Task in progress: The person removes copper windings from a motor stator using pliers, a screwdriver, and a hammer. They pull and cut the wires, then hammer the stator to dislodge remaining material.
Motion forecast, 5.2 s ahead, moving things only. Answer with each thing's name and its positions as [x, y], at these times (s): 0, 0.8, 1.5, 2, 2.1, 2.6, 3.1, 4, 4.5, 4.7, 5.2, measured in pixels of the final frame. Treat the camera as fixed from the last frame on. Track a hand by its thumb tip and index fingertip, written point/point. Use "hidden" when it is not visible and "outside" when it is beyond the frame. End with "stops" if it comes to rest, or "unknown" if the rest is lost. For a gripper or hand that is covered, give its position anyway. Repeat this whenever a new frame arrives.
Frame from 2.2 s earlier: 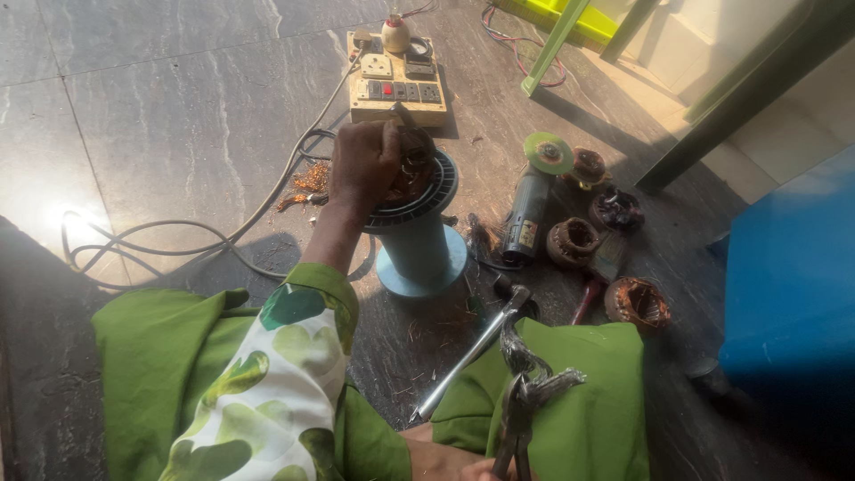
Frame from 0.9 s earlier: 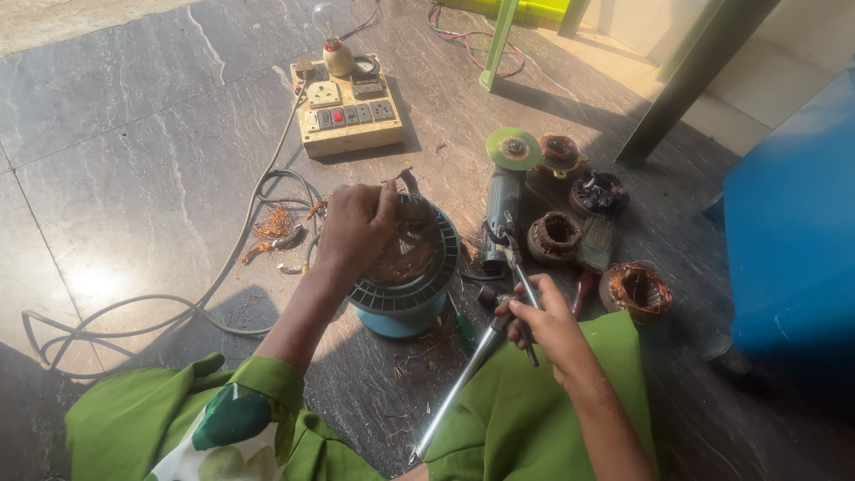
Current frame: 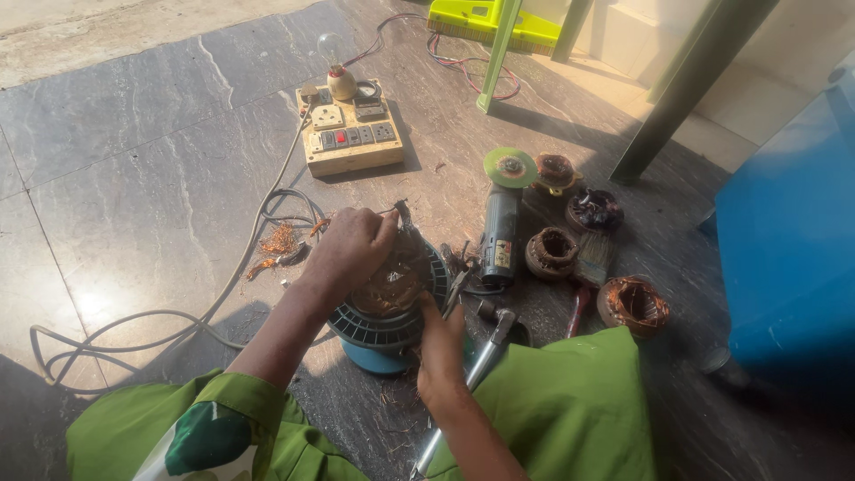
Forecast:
metal cutting pliers: [452, 301] [472, 303] [465, 305] [474, 329] [458, 330] [438, 317] [445, 318] [453, 335] [490, 309] [495, 300] [509, 344]
stator with cut copper windings: [391, 270] [396, 276] [396, 278] [399, 275] [400, 275] [406, 270] [403, 269] [411, 277] [416, 290] [419, 304] [439, 354]
blue plastic spool: [386, 305] [392, 316] [392, 316] [392, 316] [392, 316] [392, 316] [392, 316] [392, 316] [405, 325] [407, 326] [423, 350]
dark twisted wire strand: hidden hidden hidden hidden hidden hidden hidden hidden [420, 298] [433, 306] [443, 367]
left hand: [394, 212]/[388, 251] [394, 217]/[395, 255] [391, 213]/[399, 245] [391, 211]/[402, 239] [392, 212]/[404, 238] [398, 210]/[406, 240] [394, 201]/[402, 233] [419, 213]/[413, 240] [423, 228]/[420, 255] [435, 246]/[423, 275] [465, 295]/[447, 316]
right hand: [425, 290]/[431, 291] [465, 315]/[461, 294] [465, 331]/[458, 308] [496, 380]/[476, 357] [489, 381]/[469, 354] [485, 356]/[458, 320] [463, 339]/[464, 323] [467, 392]/[463, 375] [531, 332]/[512, 322] [530, 300]/[524, 300] [516, 319]/[532, 309]

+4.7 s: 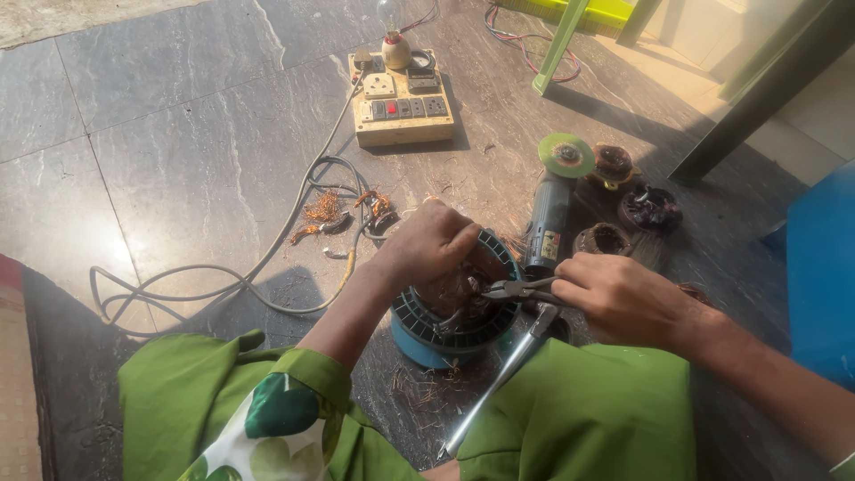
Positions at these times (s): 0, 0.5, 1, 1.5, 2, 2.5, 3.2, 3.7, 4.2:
metal cutting pliers: [532, 290] [547, 337] [606, 331] [527, 265] [512, 296] [501, 299] [448, 341] [462, 312] [480, 314]
stator with cut copper windings: [454, 286] [473, 338] [455, 281] [402, 262] [401, 263] [403, 264] [412, 266] [421, 263] [430, 270]
blue plastic spool: [452, 307] [466, 333] [445, 308] [405, 308] stops
dark twisted wire strand: [473, 290] [487, 353] [611, 239] [531, 204] [496, 248] stops
left hand: [477, 229]/[460, 257] [506, 282]/[483, 301] [450, 220]/[449, 245] [380, 204]/[389, 232] [375, 207]/[382, 237] [379, 207]/[388, 238] [392, 210]/[401, 237] [407, 211]/[414, 237] [420, 214]/[434, 241]
right hand: [569, 294]/[562, 294] [556, 313]/[576, 304] [588, 375]/[592, 366] [506, 278]/[508, 261] [499, 280]/[488, 254] [497, 298]/[480, 274] [487, 373]/[446, 342] [482, 306]/[453, 299] [468, 374]/[489, 346]

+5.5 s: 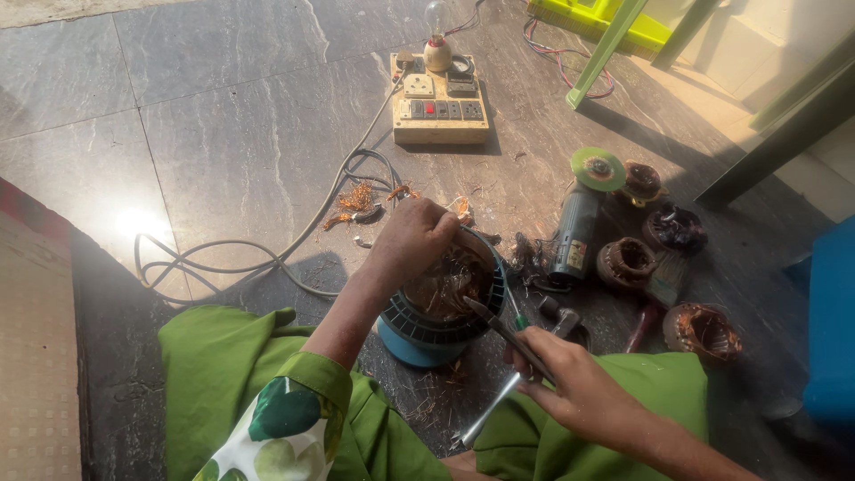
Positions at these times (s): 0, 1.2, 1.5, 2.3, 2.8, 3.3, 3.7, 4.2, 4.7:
metal cutting pliers: [510, 339] [533, 353] [525, 332] [537, 330] [520, 391] [490, 343] [486, 331] [483, 319] [513, 389]
stator with cut copper windings: [452, 277] [464, 281] [465, 282] [469, 300] [468, 276] [469, 267] [456, 257] [447, 263] [449, 265]
left hand: [452, 215]/[453, 241] [469, 217]/[463, 244] [473, 220]/[469, 249] [489, 233]/[477, 263] [480, 212]/[469, 240] [475, 204]/[460, 233] [467, 185]/[454, 215] [466, 192]/[452, 219] [460, 198]/[449, 230]
right hand: [518, 385]/[513, 358] [589, 409]/[542, 372] [567, 352]/[533, 346] [594, 344]/[560, 341] [565, 446]/[510, 385] [523, 371]/[460, 341] [495, 352]/[481, 332] [505, 349]/[499, 330] [534, 432]/[522, 418]

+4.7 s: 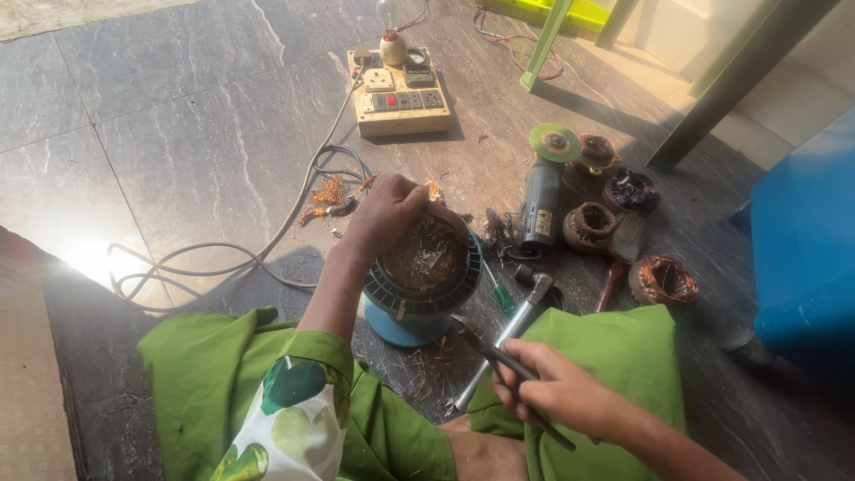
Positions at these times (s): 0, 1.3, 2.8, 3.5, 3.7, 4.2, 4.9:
metal cutting pliers: [501, 361] [496, 419] [480, 305] [484, 284] [490, 268] [498, 239] [486, 248]
stator with cut copper windings: [427, 250] [435, 261] [427, 275] [426, 270] [431, 265] [443, 248] [438, 244]
left hand: [431, 184]/[423, 216] [437, 194]/[434, 223] [427, 204]/[425, 227] [423, 205]/[428, 227] [428, 200]/[427, 226] [434, 189]/[438, 217] [426, 169]/[424, 199]
right hand: [525, 397]/[512, 386] [511, 454]/[507, 450] [493, 323]/[472, 317] [495, 308]/[475, 259] [505, 284]/[482, 246] [498, 244]/[479, 217] [468, 267]/[481, 284]

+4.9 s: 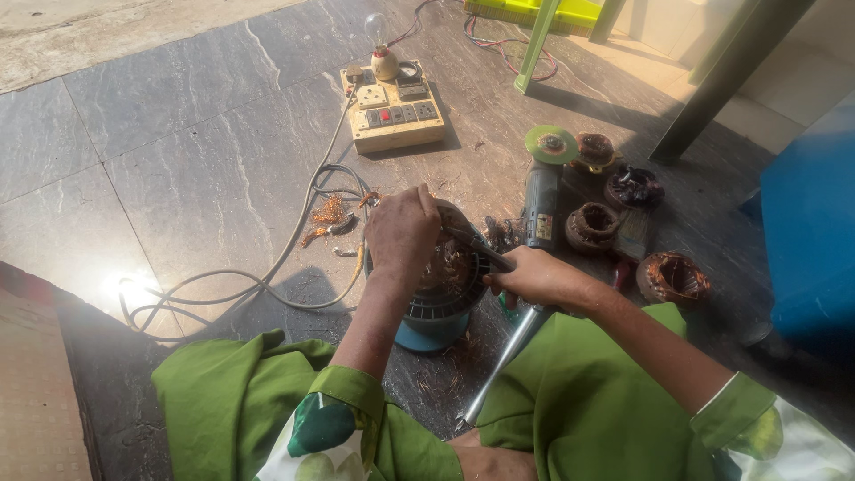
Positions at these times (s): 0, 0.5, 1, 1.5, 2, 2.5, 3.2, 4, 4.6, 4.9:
metal cutting pliers: [489, 255] [494, 254] [487, 240] [484, 217] [488, 225] [500, 319] [479, 344] [475, 333] [484, 331] [494, 341]
stator with cut copper windings: [442, 254] [442, 258] [444, 253] [444, 249] [441, 302] [448, 296] [457, 281] [456, 266] [445, 261] [447, 257]
blue plastic spool: [433, 294] [433, 294] [433, 294] [437, 281] [442, 318] [446, 308] [449, 315] [443, 301] stops
left hand: [424, 181]/[425, 210] [425, 190]/[428, 218] [428, 184]/[430, 215] [424, 180]/[427, 205] [431, 225]/[427, 254] [430, 221]/[433, 259] [448, 210]/[445, 241] [447, 200]/[441, 228] [411, 206]/[426, 212] [412, 197]/[421, 233]
right hand: [472, 276]/[487, 292] [489, 273]/[485, 276] [480, 254]/[485, 251] [472, 212]/[480, 197] [465, 181]/[480, 187] [519, 347]/[523, 315] [480, 400]/[473, 367] [506, 374]/[475, 359] [491, 363]/[487, 352] [522, 396]/[513, 381]

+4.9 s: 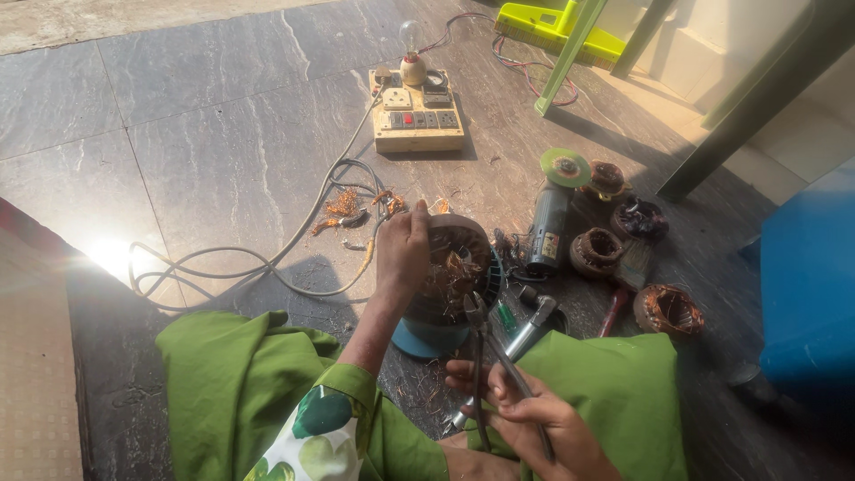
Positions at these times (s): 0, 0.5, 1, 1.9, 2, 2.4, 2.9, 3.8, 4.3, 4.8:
metal cutting pliers: [488, 350] [507, 357] [537, 361] [491, 318] [502, 315] [496, 307] [510, 298] [560, 325] [513, 332] [516, 329]
stator with cut copper windings: [450, 263] [439, 271] [441, 279] [439, 277] [441, 276] [440, 275] [445, 277] [454, 289] [451, 289] [453, 301]
left hand: [424, 200]/[428, 237] [432, 204]/[431, 234] [454, 209]/[442, 240] [431, 207]/[439, 231] [433, 208]/[443, 229] [433, 213]/[443, 237] [439, 213]/[448, 238] [448, 222]/[457, 246] [447, 220]/[457, 242] [456, 245]/[455, 276]
right hand: [509, 407]/[503, 391] [531, 407]/[513, 387] [569, 410]/[540, 382] [540, 346]/[503, 333] [543, 338]/[507, 328] [542, 314]/[494, 313] [531, 294]/[501, 300] [607, 387]/[620, 381] [551, 366]/[501, 341] [576, 329]/[552, 338]

